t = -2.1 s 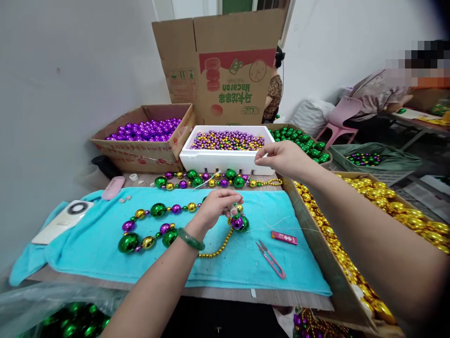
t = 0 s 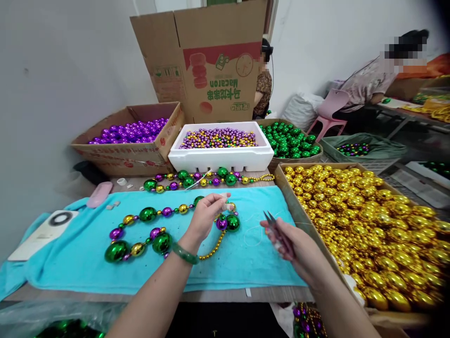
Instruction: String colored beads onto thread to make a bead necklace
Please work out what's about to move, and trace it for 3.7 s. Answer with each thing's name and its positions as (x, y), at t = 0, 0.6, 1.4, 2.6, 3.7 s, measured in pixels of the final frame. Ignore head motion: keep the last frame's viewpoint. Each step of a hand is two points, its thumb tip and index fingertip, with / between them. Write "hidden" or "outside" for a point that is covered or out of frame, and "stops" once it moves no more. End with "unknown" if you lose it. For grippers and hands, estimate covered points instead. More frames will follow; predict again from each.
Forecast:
green, purple and gold bead necklace: (169, 233) (169, 233) (168, 235) (159, 237) (163, 235)
pink thread snips: (278, 234) (246, 224) (268, 236) hidden (258, 248)
left hand: (227, 200)/(226, 203) (234, 209)/(233, 212) (223, 200)/(223, 202) (221, 201)/(223, 202) (228, 212)/(229, 216)
right hand: (273, 221)/(264, 226) (242, 211)/(237, 220) (264, 233)/(263, 230) (220, 214)/(221, 214) (227, 204)/(228, 206)

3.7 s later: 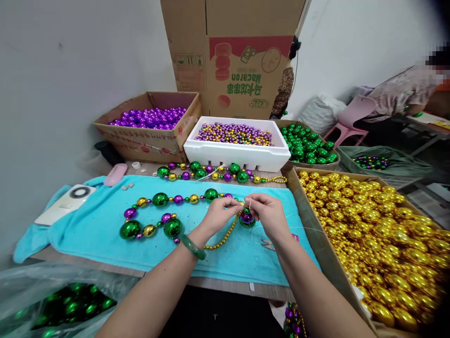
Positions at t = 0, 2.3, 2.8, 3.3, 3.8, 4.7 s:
green, purple and gold bead necklace: (179, 220) (206, 185) (191, 206) (189, 205) stops
left hand: (244, 207)/(243, 210) (156, 174)/(158, 176) (193, 214)/(193, 218) (190, 218)/(191, 223) (186, 217)/(188, 219) (188, 216)/(187, 219)
right hand: (244, 199)/(245, 201) (265, 173)/(265, 176) (197, 219)/(199, 222) (191, 212)/(195, 212) (189, 222)/(192, 221) (192, 224)/(185, 225)

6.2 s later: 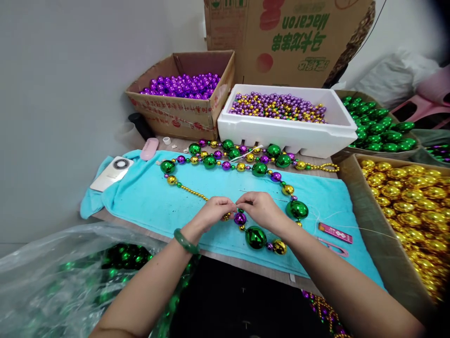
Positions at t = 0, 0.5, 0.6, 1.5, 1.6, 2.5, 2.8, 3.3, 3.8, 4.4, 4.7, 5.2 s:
green, purple and gold bead necklace: (232, 194) (232, 194) (232, 194) (232, 194) (231, 194) (230, 195) (232, 196) (232, 196) (234, 204) stops
left hand: (237, 206)/(237, 213) (235, 203)/(233, 209) (236, 205)/(233, 210) (229, 208)/(231, 210) (227, 207)/(229, 208) (233, 211)/(234, 215) (233, 209)/(237, 213) (228, 202)/(232, 204) (230, 212)/(231, 217) (230, 210)/(226, 216) (233, 210)/(230, 215) (229, 205)/(230, 209)
right hand: (240, 205)/(236, 209) (238, 212)/(235, 214) (237, 215)/(233, 215) (232, 209)/(231, 212) (232, 209)/(235, 213) (233, 201)/(230, 202) (234, 215)/(227, 210) (240, 207)/(242, 209) (257, 212)/(258, 215) (250, 218)/(254, 220) (253, 203)/(255, 207) (247, 203)/(252, 207)

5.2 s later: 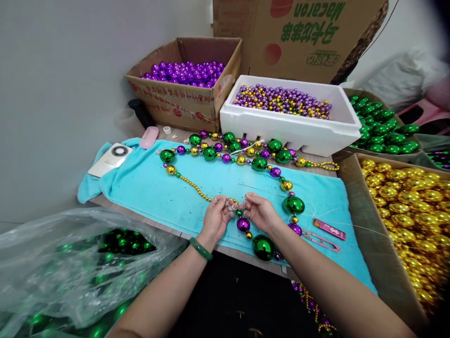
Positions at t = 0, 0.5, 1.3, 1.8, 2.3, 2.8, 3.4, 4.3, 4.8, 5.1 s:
left hand: (227, 196)/(227, 201) (234, 201)/(231, 207) (231, 201)/(230, 206) (244, 216)/(245, 221) (244, 214)/(246, 221) (239, 214)/(241, 218) (236, 204)/(234, 211) (244, 217)/(241, 222) stops
right hand: (244, 195)/(249, 200) (238, 204)/(245, 204) (247, 192)/(254, 195) (243, 196)/(250, 198) (245, 192)/(251, 194) (246, 190)/(253, 193) (244, 198)/(252, 199) (243, 195)/(251, 197) (244, 194)/(251, 198) (239, 201)/(242, 205)

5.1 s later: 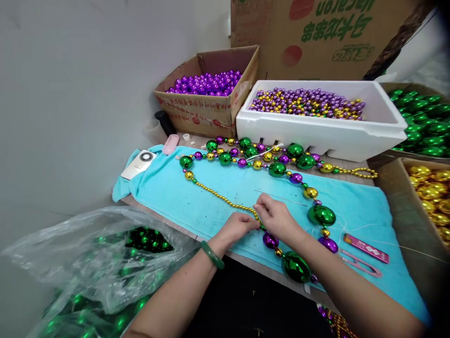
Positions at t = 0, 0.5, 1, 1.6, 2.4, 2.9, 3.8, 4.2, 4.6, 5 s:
green, purple and gold bead necklace: (250, 207) (250, 209) (251, 202) stops
left hand: (261, 225)/(257, 232) (259, 231)/(255, 233) (258, 226)/(262, 228) (255, 224)/(257, 228) (244, 223)/(244, 226) (258, 208)/(258, 213) (260, 209)/(260, 213) (258, 210)/(259, 211) (255, 213)/(260, 212) (257, 213)/(263, 213)
right hand: (255, 208)/(259, 212) (235, 261)/(235, 259) (263, 227)/(256, 226) (270, 221)/(266, 224) (282, 210)/(283, 214) (274, 208)/(271, 211) (265, 203)/(261, 204) (262, 217)/(259, 221) (261, 210)/(256, 210) (259, 217)/(257, 216)

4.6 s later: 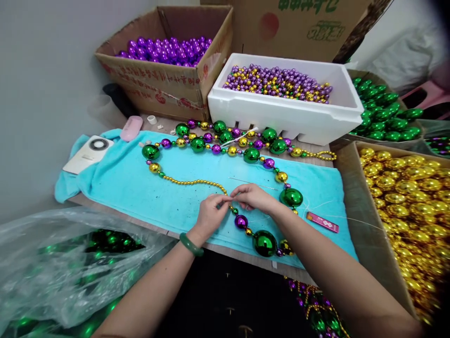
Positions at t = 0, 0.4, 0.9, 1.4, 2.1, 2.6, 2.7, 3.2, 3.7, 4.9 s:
left hand: (228, 202)/(233, 200) (230, 202)/(235, 201) (228, 201)/(234, 201) (229, 202)/(235, 201) (229, 202)/(235, 201) (225, 212)/(230, 215) (223, 214)/(230, 218) (228, 204)/(226, 206) (229, 197)/(225, 198) (235, 197)/(238, 198)
right hand: (235, 198)/(230, 199) (233, 205)/(230, 204) (232, 204)/(233, 203) (234, 202)/(231, 203) (232, 203)/(232, 204) (251, 196)/(253, 198) (254, 196)/(253, 197) (248, 189)/(250, 191) (238, 194)/(242, 194) (244, 192)/(243, 194)

